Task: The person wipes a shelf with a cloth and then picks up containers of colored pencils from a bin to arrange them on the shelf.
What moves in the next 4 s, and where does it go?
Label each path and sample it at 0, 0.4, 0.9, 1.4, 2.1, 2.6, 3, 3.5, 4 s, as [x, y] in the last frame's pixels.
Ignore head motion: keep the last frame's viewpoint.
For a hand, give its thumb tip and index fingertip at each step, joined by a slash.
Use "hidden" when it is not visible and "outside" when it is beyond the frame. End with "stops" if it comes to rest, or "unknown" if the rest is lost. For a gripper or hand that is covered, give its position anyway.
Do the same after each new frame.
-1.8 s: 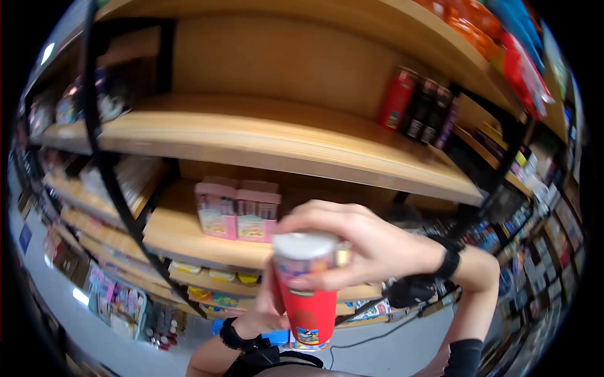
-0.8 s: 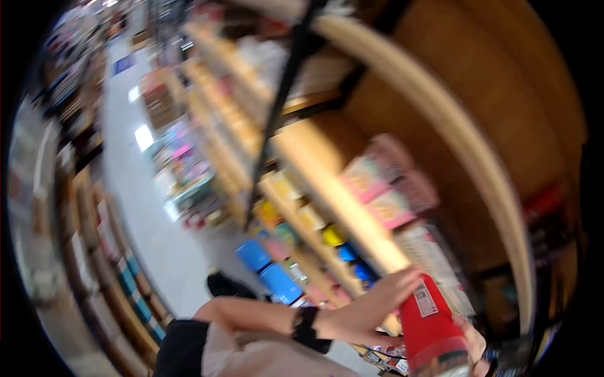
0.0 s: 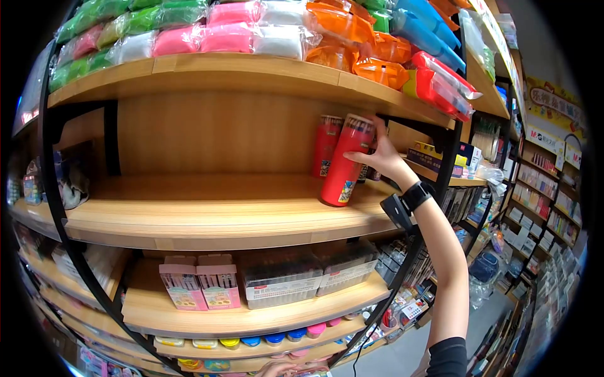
large red colored pencil tube: [347, 160] [341, 163] [328, 154] [306, 146] hidden hidden hidden hidden hidden
left hand: [287, 374]/[292, 366] [286, 373]/[295, 369] [292, 366]/[299, 363] [284, 357]/[288, 355] outside unknown
right hand: [347, 156]/[363, 119] [342, 170]/[351, 114] [328, 159]/[334, 116] [306, 152]/[313, 112] [168, 203]/[168, 188] outside outside outside outside

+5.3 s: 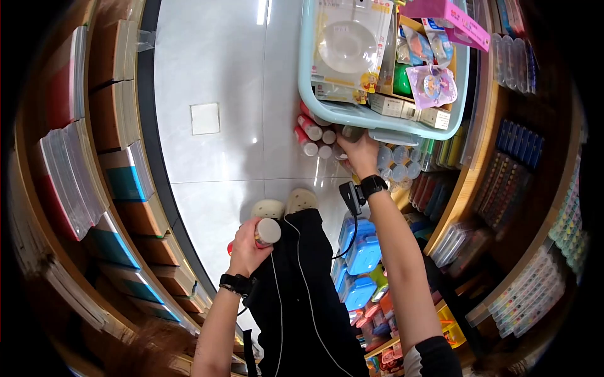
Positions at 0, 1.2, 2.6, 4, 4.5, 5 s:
large red colored pencil tube: [258, 236] [278, 239] [245, 257] hidden hidden hidden
large red colored pencil tube: [351, 134] [354, 140] [293, 123] hidden hidden hidden
left hand: [270, 243]/[261, 219] [288, 246]/[285, 222] [261, 262]/[248, 239] unknown
right hand: [336, 132]/[355, 123] [341, 146]/[366, 136] [295, 138]/[322, 121] unknown

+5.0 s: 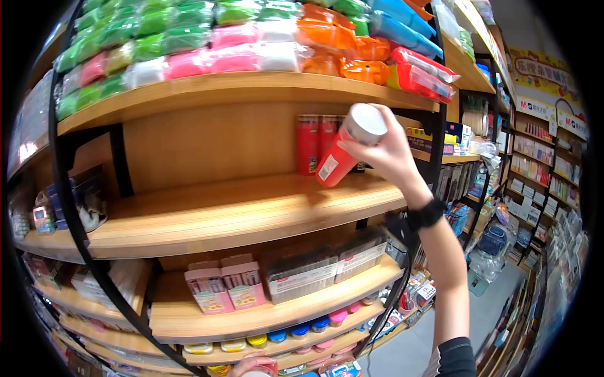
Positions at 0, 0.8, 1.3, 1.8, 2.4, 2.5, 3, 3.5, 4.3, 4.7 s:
large red colored pencil tube: [259, 372] [284, 342] [288, 338] [255, 328] [248, 330] [252, 330] [295, 310] [330, 261] [328, 154] [331, 154]
large red colored pencil tube: [349, 146] [351, 149] [344, 149] [326, 151] [326, 148] [327, 147] [359, 144] stops
left hand: outside/[270, 364] [307, 353]/[282, 332] [311, 343]/[283, 324] [201, 320]/[223, 302] [224, 322]/[224, 313] [227, 323]/[224, 312] [307, 319]/[267, 299] [292, 311]/[234, 294] [308, 342]/[307, 334] [309, 339]/[310, 333]
right hand: [343, 145]/[359, 113] [338, 131]/[333, 114] [338, 147]/[335, 112] [327, 141]/[318, 117] [333, 138]/[323, 118] [331, 141]/[324, 116] [316, 308]/[301, 286] [357, 297]/[322, 274] [319, 129]/[320, 112] [333, 158]/[329, 115]

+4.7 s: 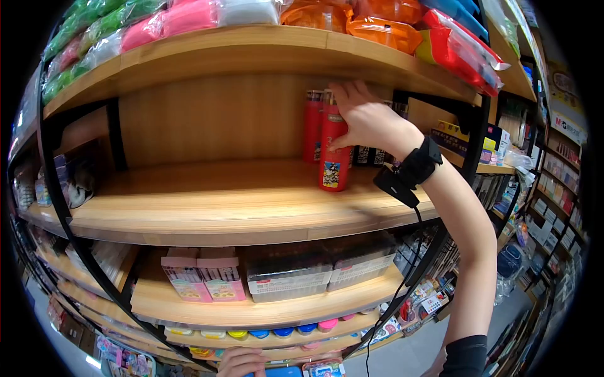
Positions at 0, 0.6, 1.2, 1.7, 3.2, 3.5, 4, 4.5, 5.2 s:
large red colored pencil tube: [334, 141] [317, 132] hidden hidden hidden hidden hidden hidden hidden
left hand: [261, 367]/[260, 364] [262, 365]/[263, 363] outside outside outside outside outside outside outside
right hand: [335, 148]/[335, 90] [320, 139]/[321, 92] [261, 179]/[252, 150] outside outside outside outside outside outside

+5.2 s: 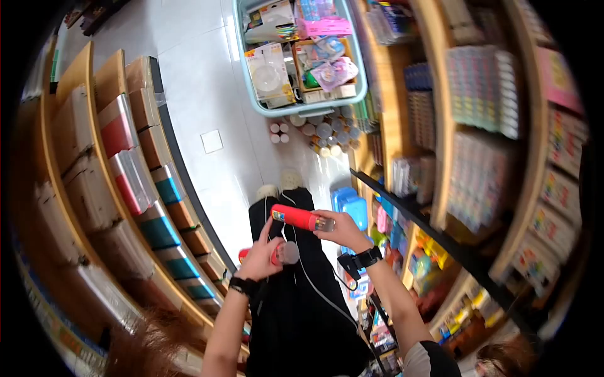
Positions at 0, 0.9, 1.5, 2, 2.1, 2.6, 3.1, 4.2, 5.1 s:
red pencil tube with clear cap: [272, 254] outside hidden hidden hidden hidden hidden hidden hidden

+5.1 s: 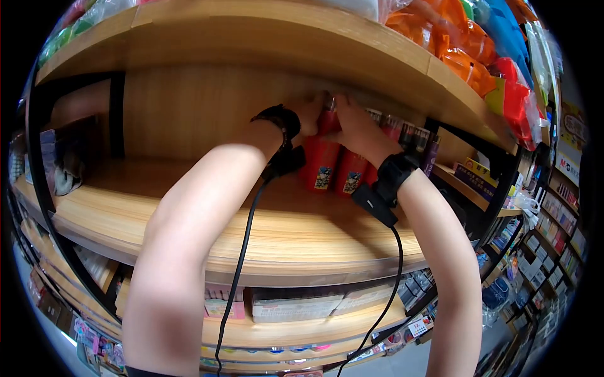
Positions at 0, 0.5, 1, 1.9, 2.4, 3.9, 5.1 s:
red pencil tube with clear cap: [324, 151] [329, 148] [286, 222] hidden hidden hidden hidden
left hand: [318, 132]/[322, 93] [316, 133]/[317, 110] outside/[146, 334] unknown
right hand: [325, 139]/[333, 96] [336, 140]/[347, 97] outside outside outside outside outside

